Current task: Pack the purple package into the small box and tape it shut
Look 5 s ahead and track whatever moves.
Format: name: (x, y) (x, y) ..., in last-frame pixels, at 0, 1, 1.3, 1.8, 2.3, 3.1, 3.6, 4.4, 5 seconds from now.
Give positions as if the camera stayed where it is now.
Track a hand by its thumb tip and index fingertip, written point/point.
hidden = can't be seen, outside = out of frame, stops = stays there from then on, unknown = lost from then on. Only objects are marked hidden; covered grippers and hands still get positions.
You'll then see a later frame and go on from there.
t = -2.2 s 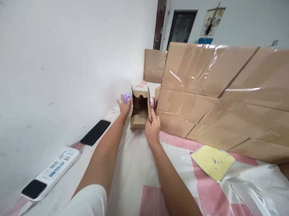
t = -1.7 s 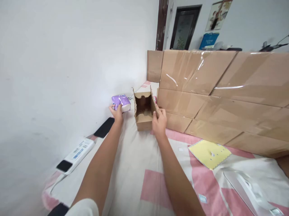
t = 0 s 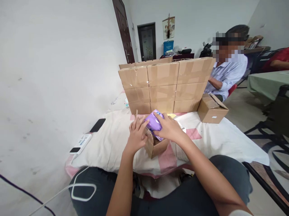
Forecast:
purple package: (154, 124) (147, 139) (149, 140) (153, 141) (173, 147) (166, 143) (162, 142) (163, 141) hidden
small cardboard box: (156, 143) (146, 142) (147, 141) (148, 140) (170, 148) (165, 145) (164, 146) (161, 141) (155, 138)
left hand: (144, 136)/(148, 123) (147, 150)/(149, 153) (147, 149)/(148, 152) (149, 150)/(151, 153) (168, 159)/(171, 161) (164, 156)/(167, 158) (164, 156)/(167, 157) (145, 146)/(148, 136) (146, 139)/(145, 124)
right hand: (156, 131)/(155, 113) (148, 144)/(145, 141) (150, 142)/(154, 141) (152, 135)/(162, 143) (175, 145)/(181, 148) (169, 143)/(175, 144) (168, 145)/(172, 145) (180, 136)/(178, 139) (170, 130)/(167, 126)

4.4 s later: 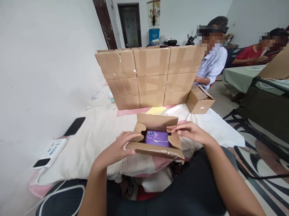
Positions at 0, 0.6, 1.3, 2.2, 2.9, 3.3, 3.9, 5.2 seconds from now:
small cardboard box: (156, 139) (148, 135) (142, 136) (141, 138) (141, 137) (140, 137) (141, 138) (117, 144)
clear tape strip: hidden hidden hidden (173, 118) (175, 121) (175, 122) (176, 125) (118, 136)
left hand: (137, 147)/(140, 134) (138, 137)/(135, 120) (138, 147)/(137, 133) (139, 150)/(139, 137) (138, 149)/(139, 137) (138, 148)/(139, 137) (139, 148)/(140, 136) (82, 161)/(88, 156)
right hand: (176, 131)/(173, 134) (164, 124)/(160, 121) (157, 130)/(154, 130) (171, 117)/(173, 118) (173, 122)/(181, 119) (174, 124)/(182, 122) (178, 123)/(182, 127) (147, 123)/(157, 133)

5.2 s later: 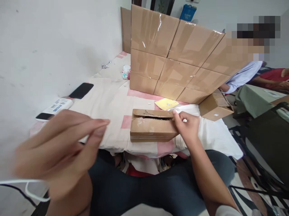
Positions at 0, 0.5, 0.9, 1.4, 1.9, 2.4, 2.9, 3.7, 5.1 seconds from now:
small cardboard box: (154, 125) (152, 125) (152, 125) (152, 126) (151, 125) (152, 124) (151, 125) (131, 123) (148, 120)
clear tape strip: (142, 116) (143, 119) (143, 120) (143, 121) (145, 120) (145, 118) (141, 121) (134, 114) (134, 114)
small white label sticker: hidden hidden hidden hidden hidden hidden hidden (167, 102) (166, 130)
left hand: (113, 131)/(121, 128) (136, 118)/(132, 125) (139, 117)/(132, 118) (140, 122)/(133, 123) (143, 122)/(137, 119) (143, 114)/(139, 113) (138, 125)/(139, 112) (120, 109)/(120, 103) (162, 129)/(165, 130)
right hand: (173, 113)/(180, 127) (149, 120)/(151, 116) (150, 121)/(152, 116) (150, 121)/(152, 115) (150, 120)/(152, 115) (152, 119)/(153, 114) (151, 121)/(152, 117) (168, 105)/(167, 105) (168, 131)/(166, 122)

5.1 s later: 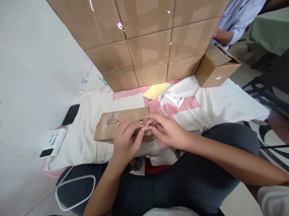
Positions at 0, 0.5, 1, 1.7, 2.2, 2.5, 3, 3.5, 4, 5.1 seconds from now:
small white label sticker: (147, 127) (138, 123) (144, 124) (142, 123) (153, 115) (153, 122) (152, 125) (149, 128) stops
small sticker backing paper: (149, 127) (159, 103) (165, 85) hidden hidden hidden hidden hidden hidden hidden
left hand: (143, 128)/(145, 128) (134, 123)/(134, 124) (141, 125)/(137, 119) (143, 126)/(137, 119) (143, 127)/(135, 113) (142, 126)/(136, 112) (144, 128)/(138, 113) (143, 128)/(138, 113) (143, 127)/(139, 113) (143, 126)/(142, 117)
right hand: (150, 127)/(142, 120) (162, 105)/(156, 100) (166, 84)/(162, 81) (145, 115)/(146, 115) (152, 116)/(155, 120) (150, 122)/(154, 125) (149, 124)/(156, 129) (148, 133)/(157, 134) (147, 135)/(154, 138) (144, 118)/(150, 133)

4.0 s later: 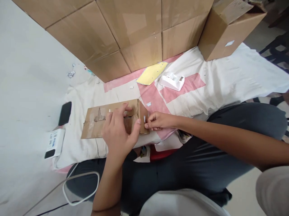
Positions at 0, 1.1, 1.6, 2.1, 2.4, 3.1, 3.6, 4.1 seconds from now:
small cardboard box: (115, 119) (117, 119) (109, 119) (105, 123) (116, 91) (254, 55) (257, 51) (242, 54)
left hand: (138, 119)/(129, 104) (137, 118)/(134, 108) (137, 119)/(134, 108) (132, 120)/(131, 114) (126, 123)/(124, 118) (143, 112)/(144, 108) stops
right hand: (143, 127)/(153, 129) (139, 108)/(148, 124) (140, 113)/(147, 115) (144, 141)/(135, 97) (151, 113)/(158, 65) (246, 77)/outside (239, 73)/outside (235, 72)/outside

